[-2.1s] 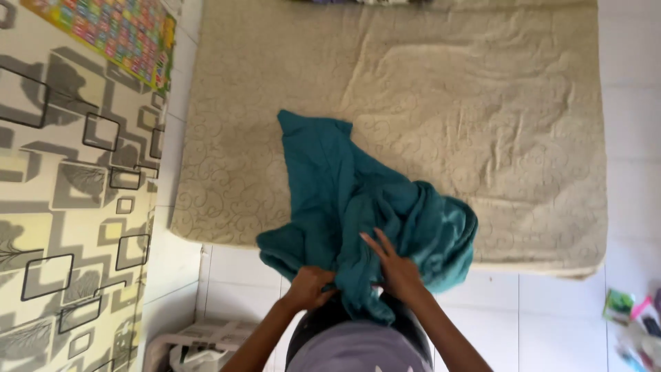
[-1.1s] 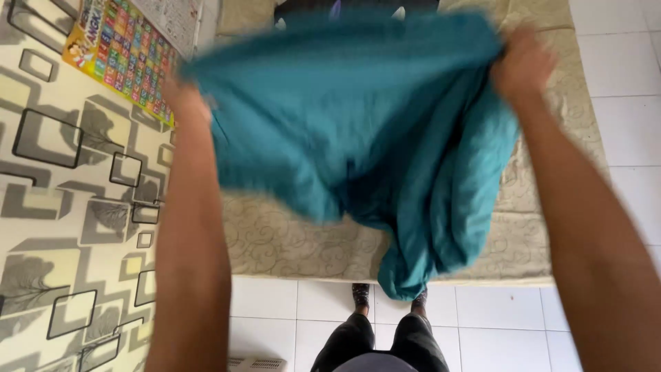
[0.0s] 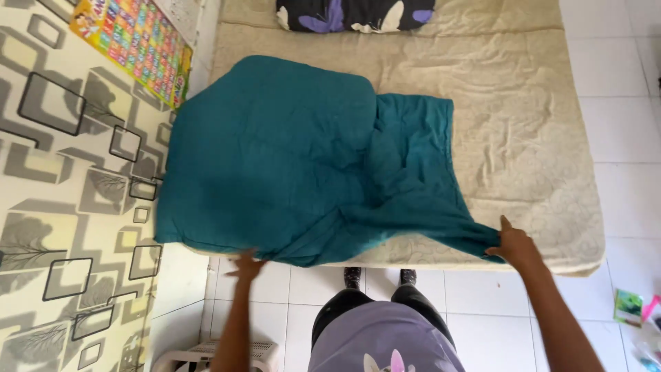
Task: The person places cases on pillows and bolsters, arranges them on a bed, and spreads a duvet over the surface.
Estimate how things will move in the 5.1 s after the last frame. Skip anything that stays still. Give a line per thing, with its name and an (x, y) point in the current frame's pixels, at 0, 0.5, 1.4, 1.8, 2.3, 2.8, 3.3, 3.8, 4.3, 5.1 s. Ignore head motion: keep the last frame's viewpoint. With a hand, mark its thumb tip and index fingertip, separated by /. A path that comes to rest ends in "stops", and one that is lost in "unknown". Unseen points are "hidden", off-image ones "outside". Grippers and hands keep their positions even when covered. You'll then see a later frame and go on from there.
teal duvet: (305, 167) (325, 170) (399, 181) (394, 181) (394, 181) (394, 181) (394, 181) (394, 181) (479, 195) (467, 153)
left hand: (276, 254)/(261, 243) (494, 251)/(495, 229) (604, 303)/(608, 280) (625, 252)/(592, 223) outside/(627, 220) outside outside/(659, 224) (599, 190)/(574, 206) (512, 179)/(508, 189) (532, 238)/(517, 239)
right hand: (485, 255)/(504, 213) (487, 256)/(488, 239) (607, 217)/(600, 213) (627, 226)/(638, 204) (653, 233)/outside outside outside (613, 140)/(598, 134) (488, 114)/(487, 114) (556, 58)/(556, 56)

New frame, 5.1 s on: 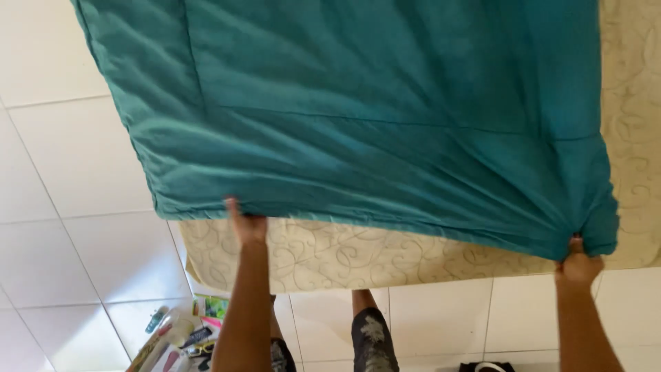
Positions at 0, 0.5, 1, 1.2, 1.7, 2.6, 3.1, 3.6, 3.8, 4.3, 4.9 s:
teal duvet: (367, 77) (394, 90) (428, 122) (409, 147) (383, 161) (370, 167) (389, 160) outside stops
left hand: (225, 200)/(237, 187) (222, 292)/(220, 287) (245, 309)/(254, 299) (243, 287)/(246, 277) (220, 307)/(204, 302) (318, 281)/(297, 253) (339, 286)/(325, 256) (319, 349)/(299, 321) outside outside outside
right hand: (575, 238)/(578, 238) outside outside (549, 247)/(543, 246) (522, 240)/(521, 235) (550, 268)/(530, 259) (548, 272)/(567, 275) (334, 343)/(360, 321) outside outside outside

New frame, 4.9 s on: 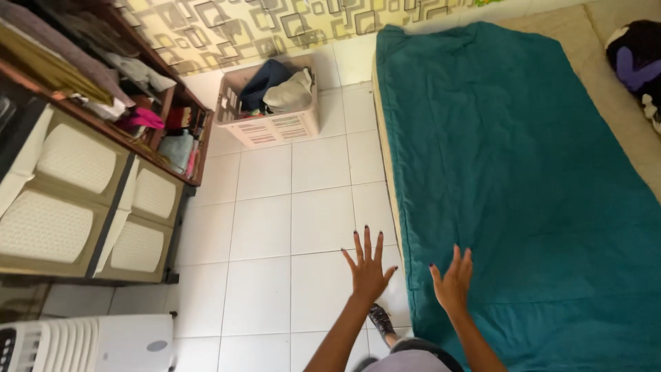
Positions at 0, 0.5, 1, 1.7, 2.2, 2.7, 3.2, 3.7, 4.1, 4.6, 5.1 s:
teal duvet: (511, 170) (511, 170) (511, 170) (511, 170) (511, 170) (429, 83) (430, 91) (447, 82) (439, 103) (453, 85) (467, 71)
left hand: (397, 268)/(379, 234) (352, 172)/(336, 145) (372, 107)/(369, 81) (376, 32)/(377, 14) (402, 25)/(409, 11) (389, 50)/(398, 41) (376, 46)/(374, 46) (393, 55)/(401, 46) (405, 58)/(412, 45) (414, 71)/(424, 63) (431, 38)/(429, 40)
right hand: (430, 265)/(456, 244) (372, 169)/(400, 153) (389, 125)/(418, 119) (395, 38)/(417, 34) (403, 26)/(420, 24) (367, 72)/(371, 75) (381, 96)/(380, 105) (394, 93)/(402, 95) (381, 116)/(379, 127) (432, 87)/(443, 88) (467, 73)/(478, 73)

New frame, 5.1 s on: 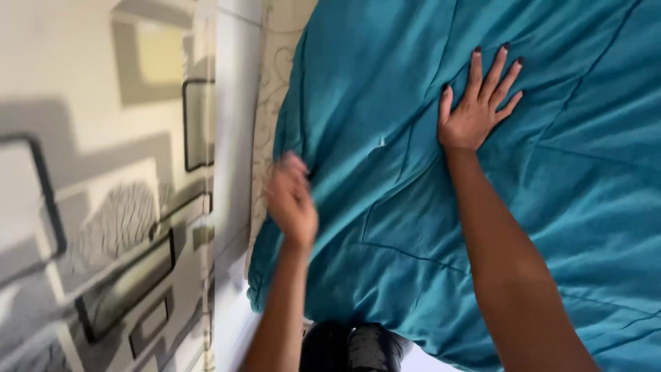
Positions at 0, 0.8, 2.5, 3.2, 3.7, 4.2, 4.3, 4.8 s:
teal duvet: (506, 134) (569, 105) (469, 176) (552, 226) (571, 222) (654, 219) (659, 215) (650, 204)
left hand: (302, 173)/(303, 177) (408, 92)/(420, 85) (312, 226)/(266, 209) (333, 288)/(321, 273) (297, 292)/(297, 291) (427, 333)/(428, 324) (456, 342)/(464, 327) (444, 339)/(449, 320)
right hand: (446, 88)/(477, 56) (573, 93)/(614, 82) unknown

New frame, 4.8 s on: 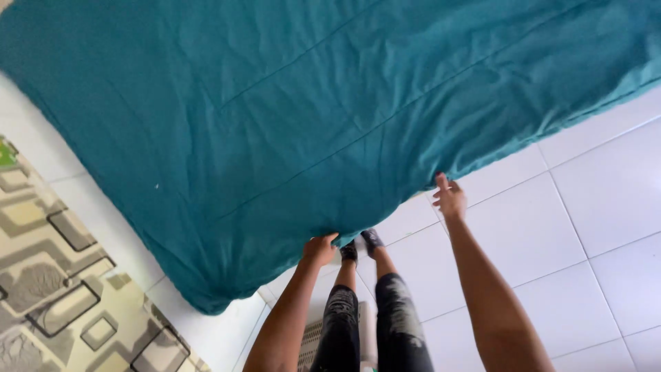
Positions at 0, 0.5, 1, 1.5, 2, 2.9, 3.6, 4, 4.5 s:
teal duvet: (330, 72) (364, 50) (383, 42) (410, 20) outside outside outside stops
left hand: (337, 246)/(337, 231) (413, 206)/(411, 178) (429, 195)/(425, 180) (500, 180)/(503, 148) (517, 155)/(516, 125) (577, 159)/(566, 127) outside outside outside
right hand: (438, 177)/(435, 189) (496, 163)/(490, 167) (568, 125)/(561, 140) (591, 130)/(589, 136) (641, 88)/(624, 69) outside outside outside outside

